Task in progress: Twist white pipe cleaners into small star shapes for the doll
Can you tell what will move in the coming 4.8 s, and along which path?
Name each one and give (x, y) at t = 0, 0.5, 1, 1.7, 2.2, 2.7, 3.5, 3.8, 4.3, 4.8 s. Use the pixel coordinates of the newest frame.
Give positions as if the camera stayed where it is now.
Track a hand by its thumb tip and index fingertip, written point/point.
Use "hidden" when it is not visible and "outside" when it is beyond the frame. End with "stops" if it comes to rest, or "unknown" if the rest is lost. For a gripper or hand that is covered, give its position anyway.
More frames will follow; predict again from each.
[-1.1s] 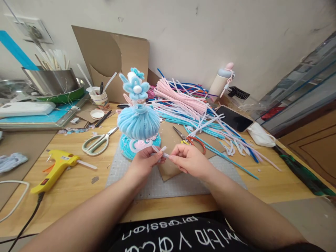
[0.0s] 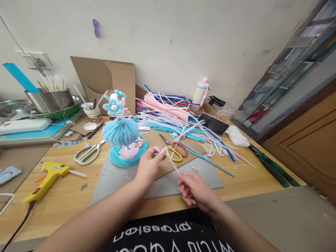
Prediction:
white pipe cleaner with star-shaped end: (167, 155) (166, 158) (159, 155) (155, 159) (154, 159) (153, 158) stops
red and yellow scissors: (174, 148) (174, 148) (174, 148) (174, 148) (177, 145) (207, 153) stops
white pipe cleaner: (186, 132) (186, 132) (186, 132) (186, 132) (186, 132) (186, 132) (205, 141) (207, 178) (189, 199) (188, 199)
left hand: (167, 151)/(164, 153) (168, 150)/(165, 152) (159, 157)/(158, 154) (169, 178)/(175, 179) (165, 180)/(172, 179) (163, 175)/(172, 172) (160, 168)/(169, 164) (162, 167)/(166, 167) (163, 165)/(165, 167) (162, 167)/(164, 171)
right hand: (178, 175)/(179, 183) (173, 187)/(182, 197) (173, 168)/(175, 177) (177, 163)/(180, 173) (178, 149)/(177, 145) (210, 153)/(207, 150) (167, 142)/(162, 139) (170, 162)/(171, 171) (165, 163)/(165, 165) (166, 163)/(168, 171)

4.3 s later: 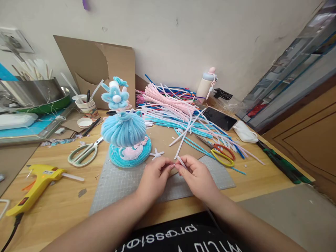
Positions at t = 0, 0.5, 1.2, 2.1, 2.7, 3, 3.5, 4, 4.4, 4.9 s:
white pipe cleaner: (203, 202) (203, 203) (199, 202) (200, 200) (198, 200) (203, 202) (214, 203) (211, 194) (188, 176) (203, 191)
left hand: (172, 166)/(175, 168) (172, 168)/(174, 172) (172, 163)/(173, 166) (172, 165)/(173, 166) (169, 172)/(179, 165) (176, 171)/(186, 167) (183, 167)/(185, 165) (189, 173)/(190, 170) (188, 176)/(185, 176) (187, 178)/(187, 178)
right hand: (175, 164)/(175, 166) (176, 164)/(179, 173) (174, 164)/(174, 165) (174, 161)/(176, 169) (176, 162)/(178, 165) (178, 170)/(182, 173) (185, 168)/(193, 173) (189, 174)/(195, 176) (190, 179)/(192, 182) (188, 173)/(192, 183)

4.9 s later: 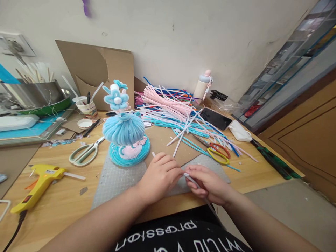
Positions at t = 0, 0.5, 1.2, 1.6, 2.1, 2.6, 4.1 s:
white pipe cleaner with star-shaped end: (154, 155) (152, 157) (148, 161) (148, 161) (144, 169) (144, 172) hidden
white pipe cleaner: (198, 186) (203, 200) (200, 205) (185, 175) (193, 186) (195, 190) (197, 193)
left hand: (183, 174)/(184, 174) (181, 174)/(184, 175) (181, 176)/(182, 178) (179, 173)/(182, 175) (181, 178)/(183, 179) (182, 180)/(182, 181) (180, 175)/(184, 178)
right hand: (184, 170)/(189, 178) (186, 175)/(186, 181) (184, 177)/(185, 186) (186, 176)/(191, 183) (186, 178)/(186, 184) (186, 180)/(189, 188) (186, 179)/(192, 184)

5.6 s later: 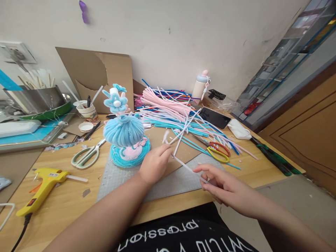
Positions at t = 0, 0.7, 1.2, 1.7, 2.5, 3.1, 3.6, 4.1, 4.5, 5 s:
white pipe cleaner with star-shaped end: (166, 137) (177, 135) (177, 135) (178, 135) (211, 148) (209, 150) (209, 149) (209, 149) (208, 149) (206, 149)
white pipe cleaner: (188, 168) (169, 168) (183, 177) (163, 159) (167, 166) (173, 158) (173, 156) (172, 156) (172, 156) (170, 153)
white pipe cleaner: (181, 137) (181, 137) (180, 137) (184, 140) (284, 80) (179, 163) (177, 162) (176, 162) (180, 166) (198, 192)
left hand: (168, 155)/(174, 152) (192, 199)/(197, 194) (178, 176)/(186, 172) (173, 165)/(177, 160) (164, 164)/(174, 155) (174, 167)/(175, 170) (177, 162)/(172, 162) (175, 163)/(173, 164) (172, 166)/(178, 165) (172, 168)/(181, 163)
right hand: (204, 182)/(194, 171) (168, 167)/(164, 163) (176, 153)/(171, 154) (194, 150)/(193, 155) (243, 107)/(242, 95) (175, 164)/(176, 164) (174, 163)/(178, 163) (175, 159)/(175, 164) (177, 158)/(178, 165) (177, 164)/(180, 167)

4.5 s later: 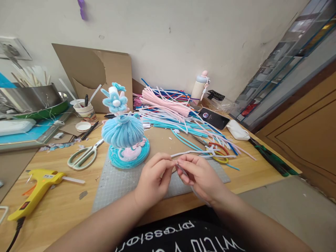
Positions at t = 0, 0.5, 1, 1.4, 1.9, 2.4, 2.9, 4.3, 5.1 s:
white pipe cleaner: (172, 157) (170, 154) (162, 153) (161, 153) (161, 154) stops
white pipe cleaner: (181, 168) (199, 194) (207, 195) (202, 191) (212, 208) (228, 186) (182, 175) (210, 212) (181, 178)
left hand: (172, 168)/(179, 166) (172, 169)/(182, 164) (176, 172)/(183, 169) (176, 173)/(179, 172) (176, 175)/(181, 173) (176, 175)/(175, 179) (176, 175)/(173, 179) (178, 180)/(177, 183) (176, 177)/(175, 181)
right hand: (177, 159)/(178, 167) (178, 165)/(180, 169) (180, 171)/(186, 173) (180, 170)/(183, 177) (183, 174)/(187, 178) (181, 174)/(184, 184) (181, 176)/(187, 184) (182, 182)/(186, 183) (182, 183)/(190, 187)

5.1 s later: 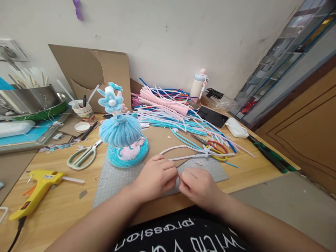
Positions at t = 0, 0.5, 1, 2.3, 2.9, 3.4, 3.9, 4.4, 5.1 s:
white pipe cleaner with star-shaped end: (205, 151) (206, 151) (206, 151) (201, 152) (184, 144) stops
white pipe cleaner: (162, 153) (161, 150) (160, 149) (155, 157) (150, 151) (150, 151) (151, 149) (142, 168) (144, 149)
white pipe cleaner: (179, 176) (207, 209) (179, 177) (204, 202) (203, 180) (234, 178) (201, 147) (216, 169) (150, 200)
white pipe cleaner: (201, 156) (201, 156) (201, 156) (200, 141) (221, 183) (262, 173) (248, 175) (180, 168) (187, 147)
left hand: (175, 176)/(174, 180) (177, 172)/(176, 174) (174, 172)/(177, 179) (171, 173)/(177, 170) (160, 156)/(164, 153) (160, 159)/(165, 154) (173, 171)/(177, 151) (180, 181)/(180, 175) (157, 145)/(161, 155)
right hand: (181, 181)/(188, 185) (180, 173)/(183, 181) (178, 180)/(184, 187) (207, 138)/(202, 141) (212, 188)/(191, 166) (270, 183)/(238, 163) (221, 167)/(208, 159) (178, 171)/(169, 172) (187, 149)/(178, 151)

